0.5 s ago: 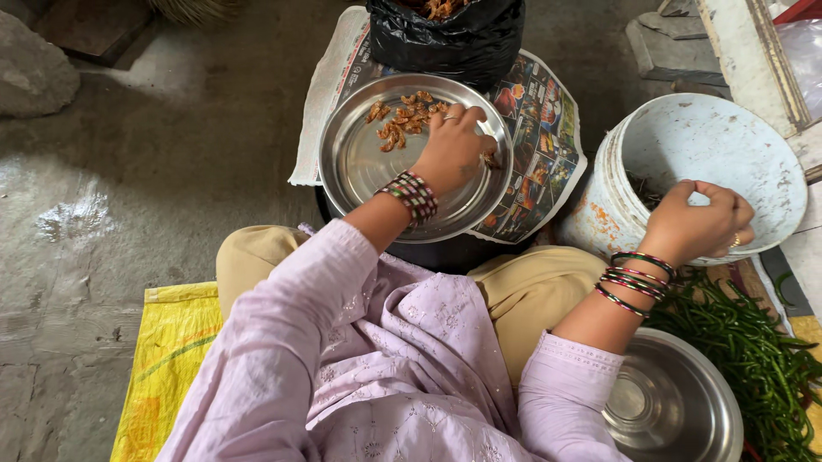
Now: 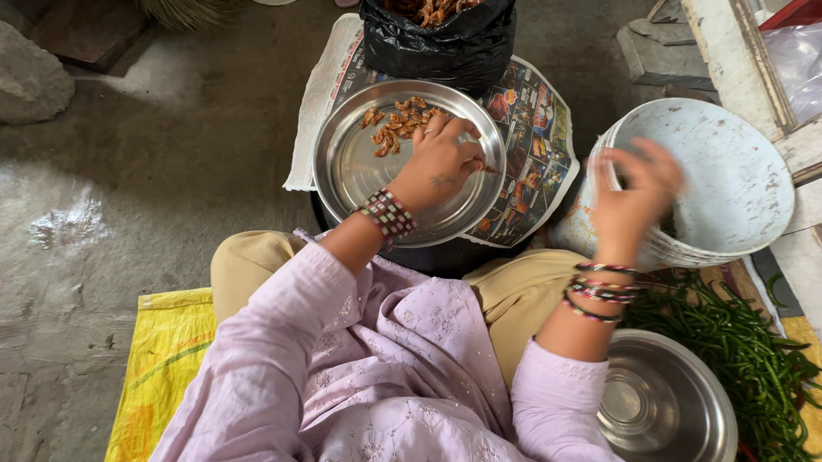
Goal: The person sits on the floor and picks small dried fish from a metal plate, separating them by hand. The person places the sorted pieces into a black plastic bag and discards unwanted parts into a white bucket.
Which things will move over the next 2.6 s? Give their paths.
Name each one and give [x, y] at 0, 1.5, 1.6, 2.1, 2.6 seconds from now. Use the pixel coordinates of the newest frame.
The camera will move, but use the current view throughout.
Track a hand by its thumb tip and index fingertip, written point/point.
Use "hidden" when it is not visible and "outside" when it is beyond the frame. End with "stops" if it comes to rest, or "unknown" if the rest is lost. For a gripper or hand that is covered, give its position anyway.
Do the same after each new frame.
small dried fish piece: [487, 168] [458, 167] [458, 167] [452, 167] [468, 176]
left hand: [478, 167]/[479, 163] [453, 163]/[459, 163] [449, 163]/[456, 164] [444, 164]/[450, 171] [460, 175]/[463, 172]
right hand: [599, 166]/[601, 159] [481, 168]/[483, 168] [516, 159]/[519, 161] [682, 186]/[686, 190] [510, 177]/[517, 159]

